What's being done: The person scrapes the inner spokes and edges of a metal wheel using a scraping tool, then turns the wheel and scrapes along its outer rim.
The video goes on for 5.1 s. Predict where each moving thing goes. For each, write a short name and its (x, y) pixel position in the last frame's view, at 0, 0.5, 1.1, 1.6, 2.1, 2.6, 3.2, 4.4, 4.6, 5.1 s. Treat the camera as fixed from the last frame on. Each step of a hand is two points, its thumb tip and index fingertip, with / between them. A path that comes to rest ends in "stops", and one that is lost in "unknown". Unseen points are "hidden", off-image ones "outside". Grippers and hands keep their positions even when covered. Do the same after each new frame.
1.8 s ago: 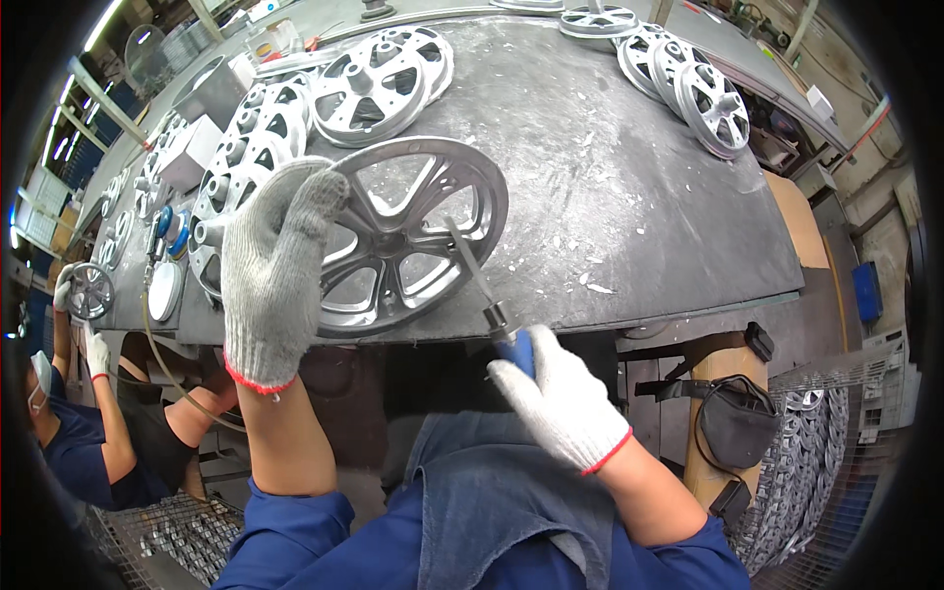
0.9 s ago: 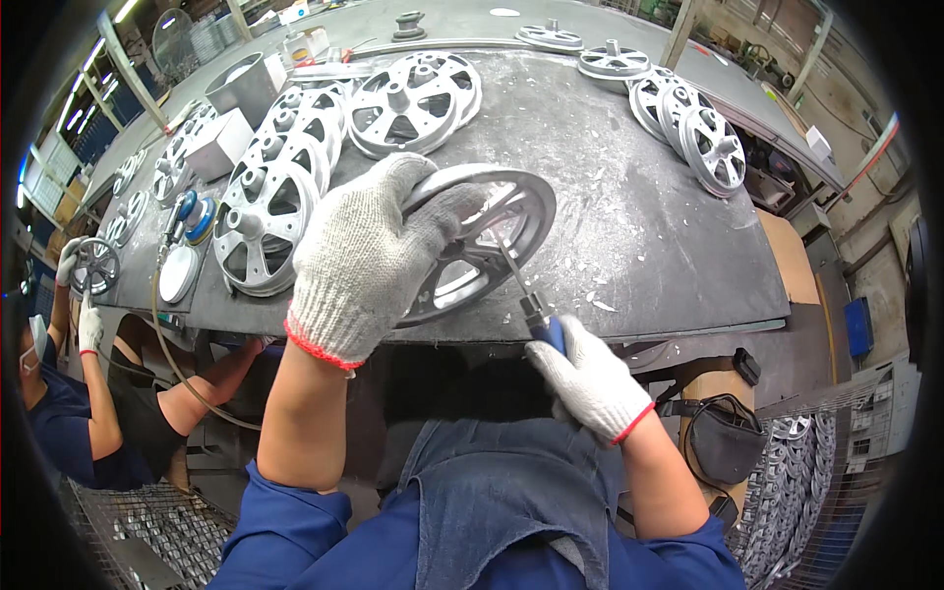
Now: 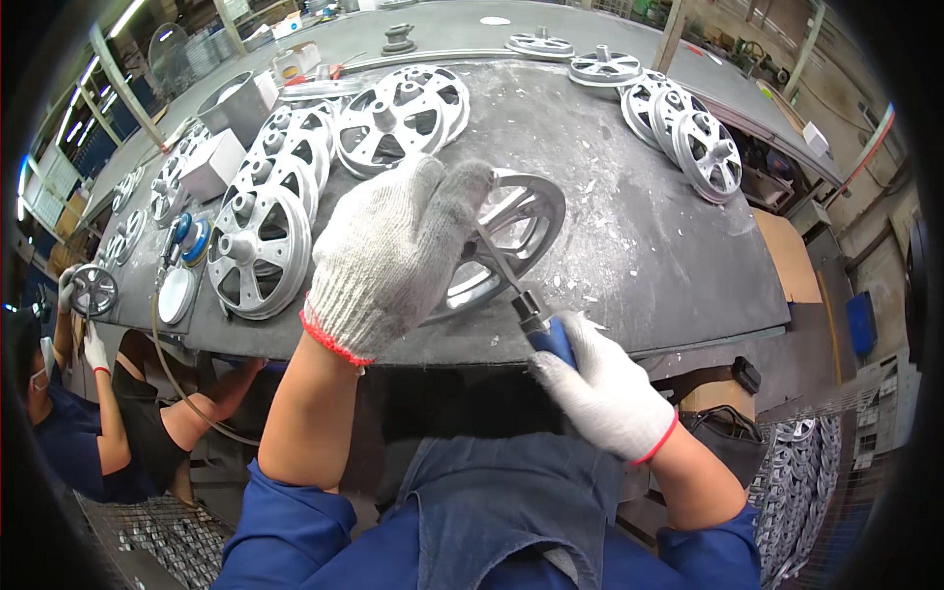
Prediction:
silver spoked metal wheel: (475, 248) (497, 246) (536, 218) (521, 217) (489, 225) (485, 295) (509, 307) (489, 298) stops
blue-handled scraping tool: (531, 313) (577, 278) (603, 237) (553, 268) (554, 366) (607, 389) (590, 410) (582, 360) (569, 370) (588, 360)
left hand: (451, 211)/(451, 191) (509, 184)/(489, 175) (497, 193)/(494, 184) (591, 183)/(570, 172) (460, 196)/(455, 177) (413, 281)/(429, 287) (453, 315)/(468, 291) (410, 308)/(428, 309) (428, 314)/(440, 304) (434, 323)/(434, 327)
right hand: (539, 351)/(560, 336) (579, 322)/(610, 305) (614, 268)/(586, 271) (550, 307)/(580, 283) (560, 432)/(547, 399) (583, 449)/(611, 382) (596, 452)/(601, 392) (585, 404)/(593, 339) (571, 412)/(578, 347) (583, 396)/(592, 335)

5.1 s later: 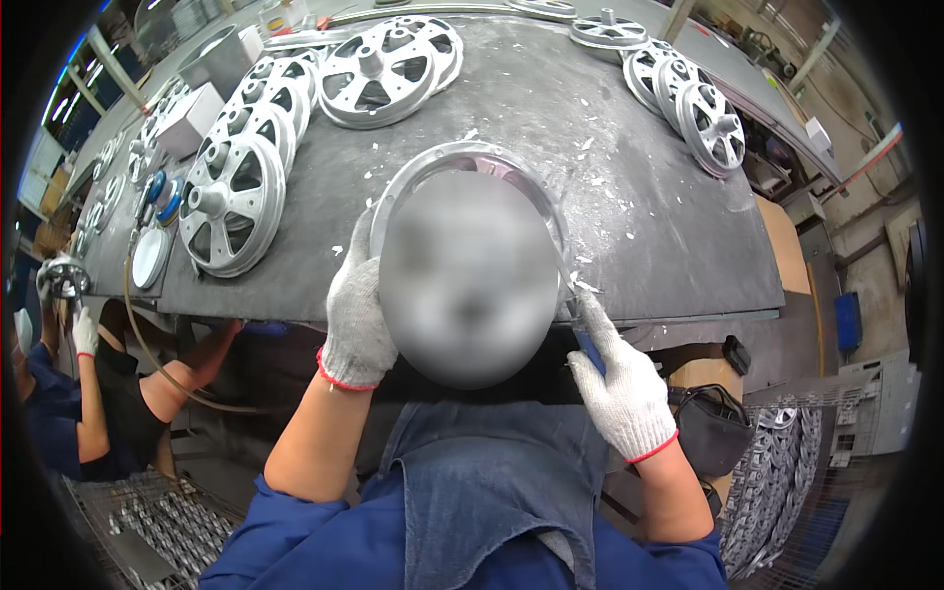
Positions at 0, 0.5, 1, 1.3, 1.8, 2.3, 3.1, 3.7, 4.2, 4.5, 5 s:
silver spoked metal wheel: (470, 254) (473, 256) (475, 248) (476, 247) (471, 249) (484, 238) (486, 242) (479, 245) (482, 250) (485, 226) (465, 238)
blue-handled scraping tool: (580, 322) (585, 311) (574, 297) (572, 308) (571, 311) (556, 322) (528, 332) (506, 362) (510, 388) (502, 380) (547, 370)
left hand: (414, 276)/(414, 281) (399, 203)/(403, 166) (420, 213)/(424, 198) (429, 212)/(429, 193) (395, 210)/(415, 183) (422, 272)/(401, 203) (402, 234)/(428, 208) (413, 276)/(420, 231) (404, 211)/(424, 202) (393, 221)/(417, 188) (362, 221)/(407, 208)
right hand: (574, 361)/(585, 296) (567, 369)/(593, 284) (580, 343)/(583, 281) (573, 347)/(577, 283) (565, 359)/(577, 288) (545, 393)/(565, 304) (535, 379)/(537, 315) (516, 415)/(516, 343) (514, 425)/(508, 353) (519, 434)/(510, 358) (553, 444)/(555, 349)

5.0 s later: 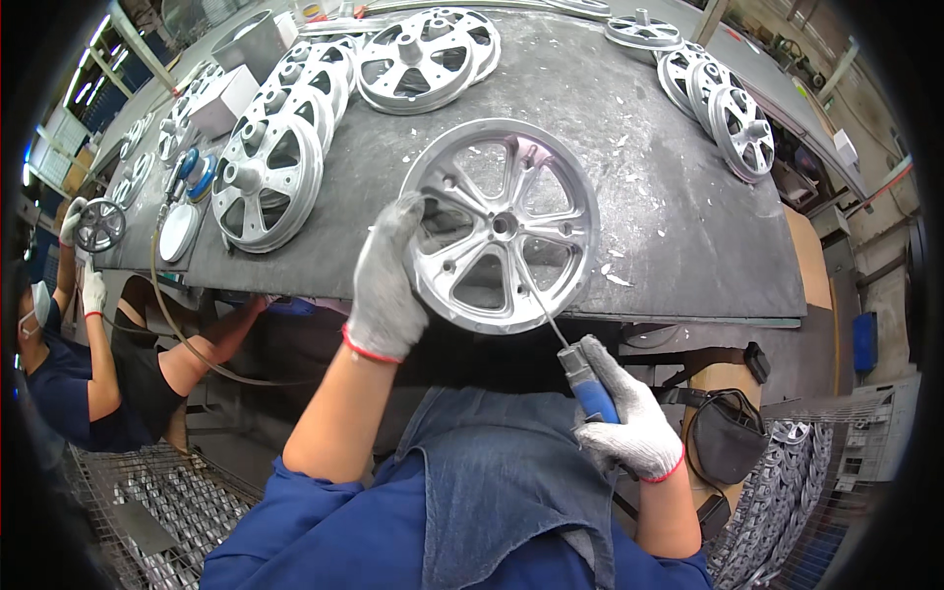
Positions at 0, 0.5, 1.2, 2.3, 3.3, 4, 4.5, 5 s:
silver spoked metal wheel: (503, 226) (500, 228) (502, 231) (489, 210) (527, 237) (497, 229) (495, 238) (498, 242)
blue-handled scraping tool: (574, 363) (545, 330) (528, 374) (564, 349) (581, 352) (586, 325) (598, 322) (571, 335)
left hand: (403, 202)/(447, 193) (415, 190)/(443, 184) (422, 208)/(442, 189) (419, 201)/(433, 184) (479, 249)/(484, 169) (432, 265)/(422, 204) (417, 209)/(434, 177) (421, 235)/(433, 188)
right hand: (575, 437)/(582, 343) (547, 381)/(552, 320) (533, 414)/(527, 342) (569, 408)/(574, 335) (592, 395)/(599, 329) (586, 383)/(597, 327) (597, 367)/(613, 302) (568, 382)/(584, 314)

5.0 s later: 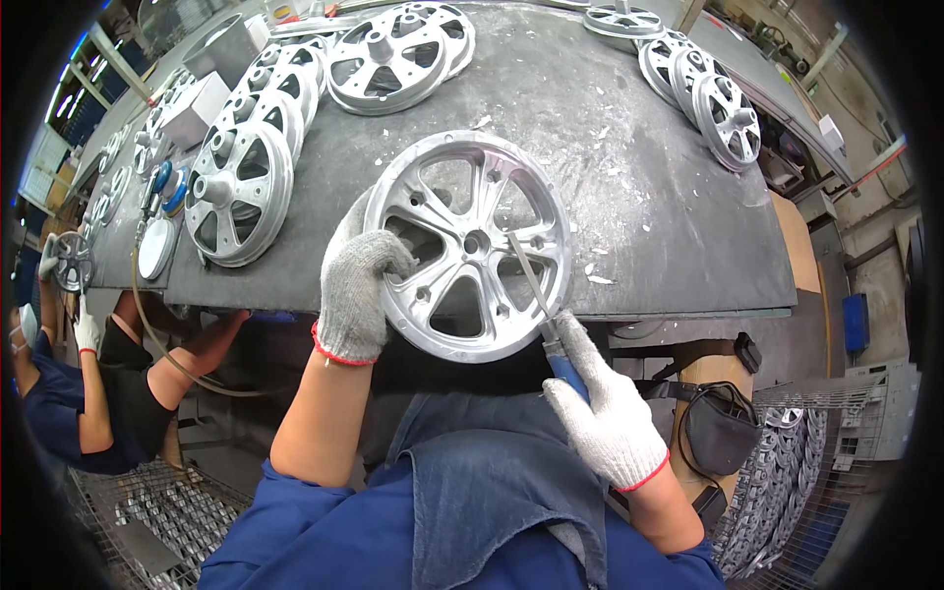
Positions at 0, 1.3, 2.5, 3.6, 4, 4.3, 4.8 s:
blue-handled scraping tool: (553, 338) (518, 343) (599, 280) (561, 322) (574, 302) (544, 326) (562, 306)
left hand: (392, 244)/(402, 192) (395, 243)/(412, 184) (396, 217)/(420, 183) (386, 221)/(405, 185) (389, 191)/(408, 163) (411, 220)/(425, 190) (416, 156)/(439, 167)
right hand: (552, 386)/(566, 315) (534, 399)/(532, 330) (613, 329)/(606, 271) (566, 376)/(568, 302) (565, 368)/(583, 288) (555, 378)/(564, 304) (559, 354)/(568, 290)

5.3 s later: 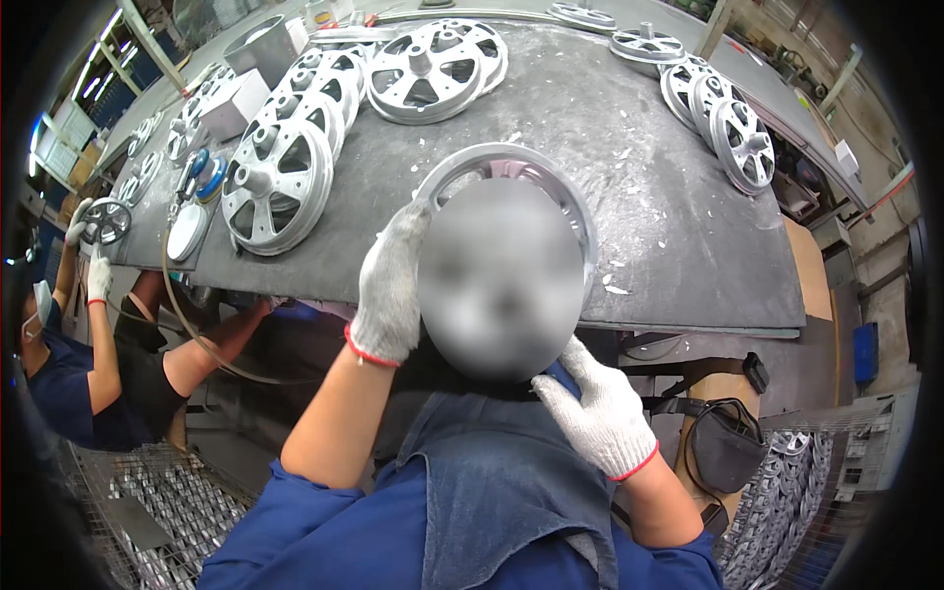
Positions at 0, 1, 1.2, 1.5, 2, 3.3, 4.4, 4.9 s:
silver spoked metal wheel: (506, 249) (495, 254) (498, 256) (498, 232) (489, 237) (486, 243) (503, 210) (467, 223)
blue-handled scraping tool: (558, 369) (510, 377) (532, 352) (513, 383) (546, 337) (524, 368) (547, 338) (572, 325)
left hand: (420, 213)/(453, 213) (419, 234)/(437, 213) (420, 210)/(446, 197) (435, 225)/(457, 190) (409, 205)/(430, 200) (422, 209)/(440, 192) (454, 252)/(457, 178) (384, 152)/(415, 177)
right hand: (540, 385)/(551, 320) (529, 427)/(529, 355) (541, 409)/(544, 336) (526, 434)/(524, 360) (542, 391)/(554, 324) (524, 441)/(532, 347) (553, 390)/(560, 323) (563, 383)/(584, 311)

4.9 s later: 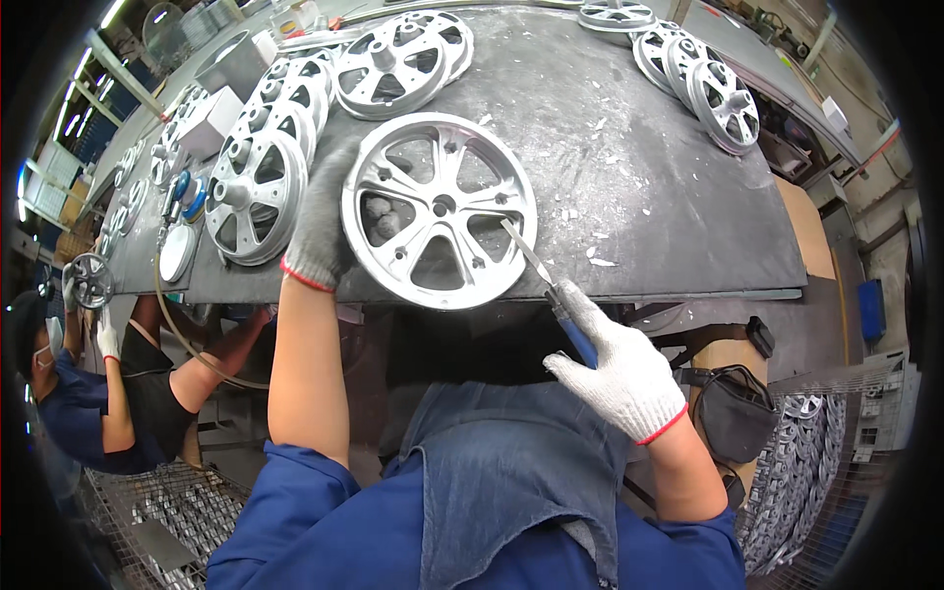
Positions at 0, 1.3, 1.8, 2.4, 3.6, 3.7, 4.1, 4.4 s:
silver spoked metal wheel: (441, 209) (466, 236) (464, 241) (467, 238) (462, 240) stops
blue-handled scraping tool: (558, 301) (585, 281) (578, 295) (562, 291) (575, 289) (574, 287) (544, 308) (551, 312)
left hand: (350, 150)/(385, 171) (376, 217)/(384, 222) (390, 257)/(393, 205) (394, 258)/(391, 203) (399, 272)/(396, 217) (393, 266)/(401, 217) (403, 277)/(412, 208) (396, 278)/(403, 232)
right hand: (554, 361)/(570, 285) (583, 341)/(600, 268) (579, 347)/(589, 275) (576, 341)/(576, 272) (568, 349)/(586, 270) (569, 345)/(585, 269) (554, 357)/(558, 296) (543, 377)/(560, 295)

